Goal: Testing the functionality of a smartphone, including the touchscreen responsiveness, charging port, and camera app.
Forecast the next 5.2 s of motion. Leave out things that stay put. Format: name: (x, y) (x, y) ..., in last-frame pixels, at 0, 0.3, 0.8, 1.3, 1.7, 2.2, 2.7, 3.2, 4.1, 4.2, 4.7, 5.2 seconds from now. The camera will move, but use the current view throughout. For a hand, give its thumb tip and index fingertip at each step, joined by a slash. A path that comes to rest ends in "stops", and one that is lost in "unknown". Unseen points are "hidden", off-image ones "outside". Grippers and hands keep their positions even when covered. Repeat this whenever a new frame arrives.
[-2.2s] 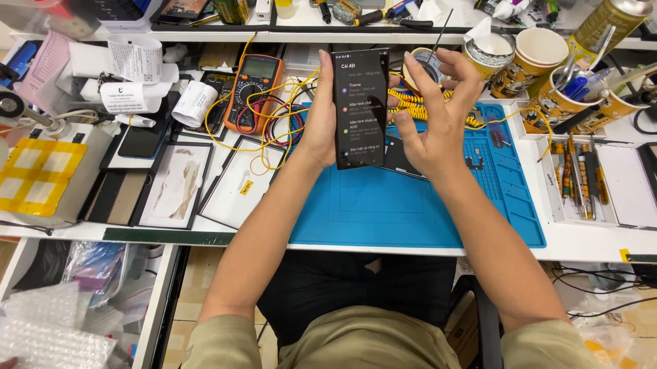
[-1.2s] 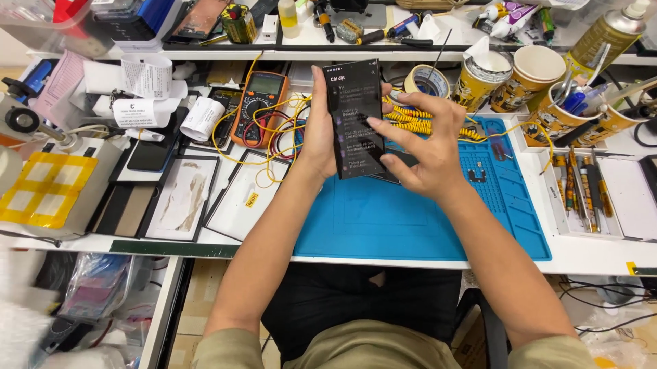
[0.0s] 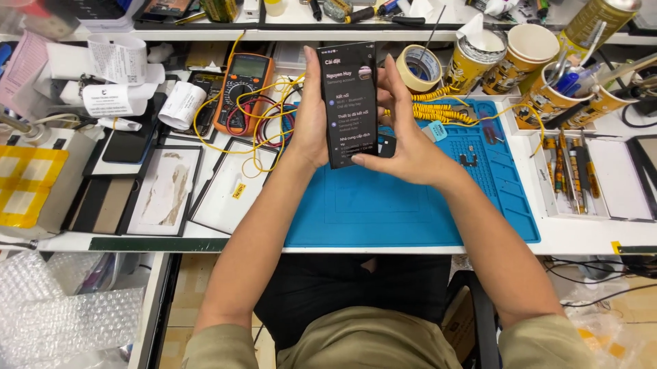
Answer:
black smartphone: (349, 105) (339, 103) (246, 127) outside outside outside outside outside outside outside (265, 182) (366, 132)
bubble wrap sheet: (62, 318) (62, 318) (62, 318) (62, 318) (60, 298) (35, 291) (3, 319) hidden hidden hidden hidden hidden
white drawer: (82, 310) (82, 310) (82, 310) (82, 310) (82, 310) (82, 310) outside outside (91, 256) (102, 266) stops
left hand: (307, 51)/(386, 75) (302, 49)/(363, 57) (177, 86)/(263, 93) outside/(49, 338) outside outside outside outside outside/(64, 339) outside/(76, 324) (203, 154)/(285, 138) (330, 78)/(402, 96)
right hand: (353, 155)/(392, 61) (389, 106)/(425, 43) (344, 314)/(331, 313) (214, 348)/(178, 316) outside (20, 315)/outside outside (104, 348)/(43, 360) (145, 294)/(121, 277) (154, 293)/(118, 294) (367, 283)/(350, 271) (428, 158)/(436, 120)

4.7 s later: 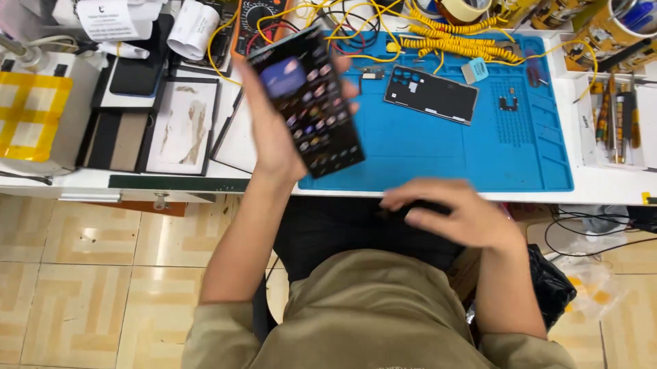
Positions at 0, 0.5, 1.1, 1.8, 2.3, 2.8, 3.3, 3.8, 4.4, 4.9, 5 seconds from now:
black smartphone: (306, 103) (420, 47) (422, 46) (425, 46) (411, 45) (396, 56) (394, 51) (393, 51) (391, 55) (400, 53) (399, 53)
black multi-head charging cable: hidden hidden hidden outside outside (448, 266) (466, 265) (441, 231) (419, 177) (410, 160) (410, 161)
left hand: (238, 64)/(330, 49) outside/(468, 1) outside/(475, 6) outside outside outside/(423, 10) outside outside outside outside outside
right hand: (406, 215)/(387, 204) (494, 77)/(508, 32) (470, 90)/(483, 42) outside outside (463, 297)/(460, 289) (501, 325)/(463, 298) (461, 234)/(451, 248) (417, 169)/(398, 160) (419, 138)/(397, 127) (418, 139)/(400, 126)

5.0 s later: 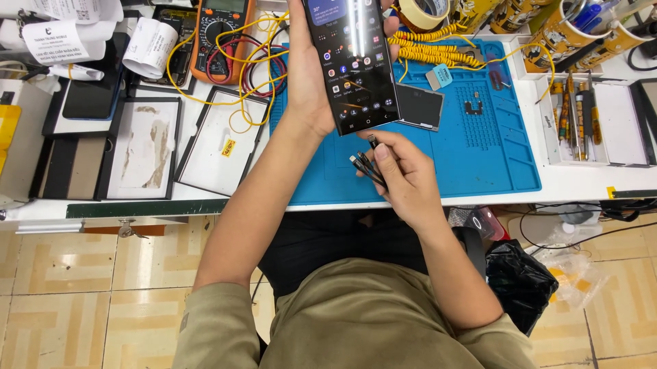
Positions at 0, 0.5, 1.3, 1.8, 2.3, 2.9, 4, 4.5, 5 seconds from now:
black smartphone: (352, 64) (357, 64) (383, 76) (382, 77) (380, 76) (327, 47) (361, 63) (359, 63) (367, 62)
black multi-head charging cable: (374, 169) (375, 165) (373, 181) (371, 182) (370, 184) (370, 175) (378, 184) (380, 181) (366, 185)
left hand: outside/(383, 0) outside (333, 5)/(433, 22) (331, 5)/(434, 30) (329, 3)/(430, 28) outside outside/(399, 3) (299, 1)/(404, 7) outside/(415, 12)
right hand: (378, 148)/(362, 135) (382, 142)/(371, 136) (376, 156)/(364, 155) (373, 158)/(360, 155) (374, 156)/(361, 158) (371, 156)/(350, 163) (371, 150)/(380, 143) (376, 139)/(383, 137) (368, 150)/(375, 140)

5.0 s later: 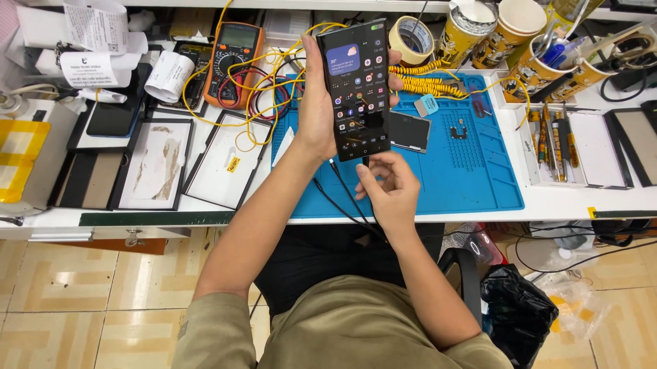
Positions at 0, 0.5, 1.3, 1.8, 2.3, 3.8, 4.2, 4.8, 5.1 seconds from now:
black smartphone: (356, 91) (359, 93) (358, 92) (345, 84) (338, 80) (362, 95) (369, 103) (372, 110) (372, 111)
black multi-head charging cable: (359, 200) (360, 203) (359, 200) (353, 201) (385, 245) (628, 237) hidden hidden hidden
left hand: (308, 40)/(395, 52) (313, 39)/(396, 52) (311, 38)/(398, 53) (292, 36)/(370, 37) (311, 43)/(348, 33) (341, 57)/(373, 51) (328, 49)/(402, 69) (329, 59)/(408, 81) (328, 56)/(409, 81)
right hand: (360, 168)/(368, 160) (361, 168)/(366, 163) (360, 169)/(364, 164) (348, 198)/(350, 189) (374, 273)/(381, 263) (633, 223)/(642, 208) (613, 226)/(605, 224) (362, 170)/(418, 135) (425, 155)/(408, 134)

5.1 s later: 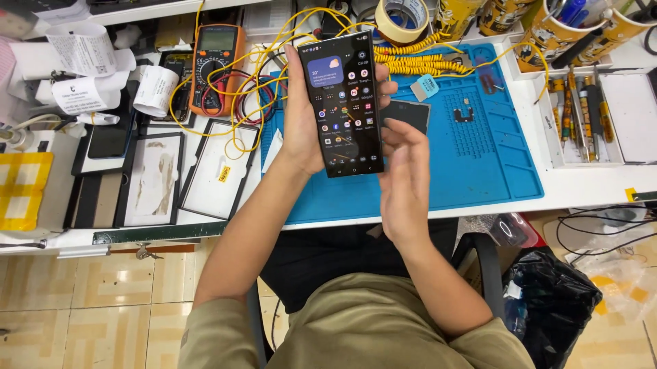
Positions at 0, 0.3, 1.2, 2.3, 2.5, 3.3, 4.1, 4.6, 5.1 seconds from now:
black smartphone: (343, 105) (357, 116) (386, 141) (386, 136) (383, 132) (362, 116) (344, 102) (352, 105) (352, 105)
left hand: (286, 50)/(379, 67) (309, 55)/(393, 74) (348, 77)/(387, 108) (344, 80)/(399, 90) (345, 83)/(403, 112) (319, 63)/(399, 80) (300, 54)/(375, 53) (307, 54)/(370, 51) (308, 55)/(384, 58)
right hand: (404, 149)/(389, 124) (403, 128)/(353, 114) (424, 129)/(346, 148) (426, 123)/(341, 142) (426, 120)/(338, 142) (361, 178)/(356, 142) (360, 200)/(352, 154) (350, 174)/(341, 124) (375, 160)/(372, 111)

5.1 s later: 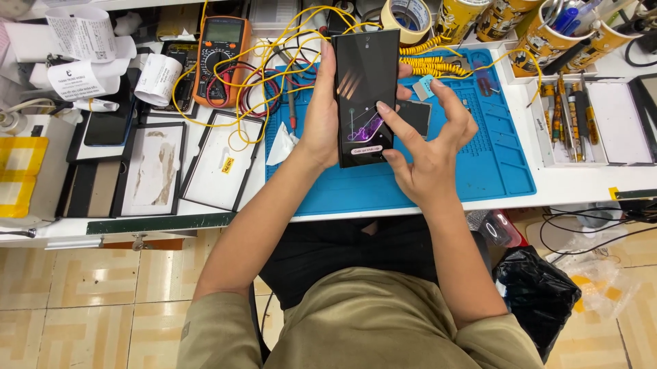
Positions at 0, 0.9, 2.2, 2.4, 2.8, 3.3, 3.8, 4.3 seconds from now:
black smartphone: (366, 98) (358, 93) (359, 94) (361, 95) (361, 96) (368, 81) stops
left hand: (328, 47)/(399, 53) (314, 46)/(393, 52) (314, 46)/(392, 48) (318, 48)/(392, 47) (318, 55)/(361, 39) (328, 57)/(387, 55) (324, 56)/(391, 65) (320, 61)/(367, 46)
right hand: (387, 152)/(384, 105) (417, 149)/(420, 131) (402, 174)/(401, 144) (426, 146)/(404, 132) (422, 130)/(402, 85) (381, 138)/(410, 73) (380, 135)/(408, 71) (382, 118)/(408, 70)

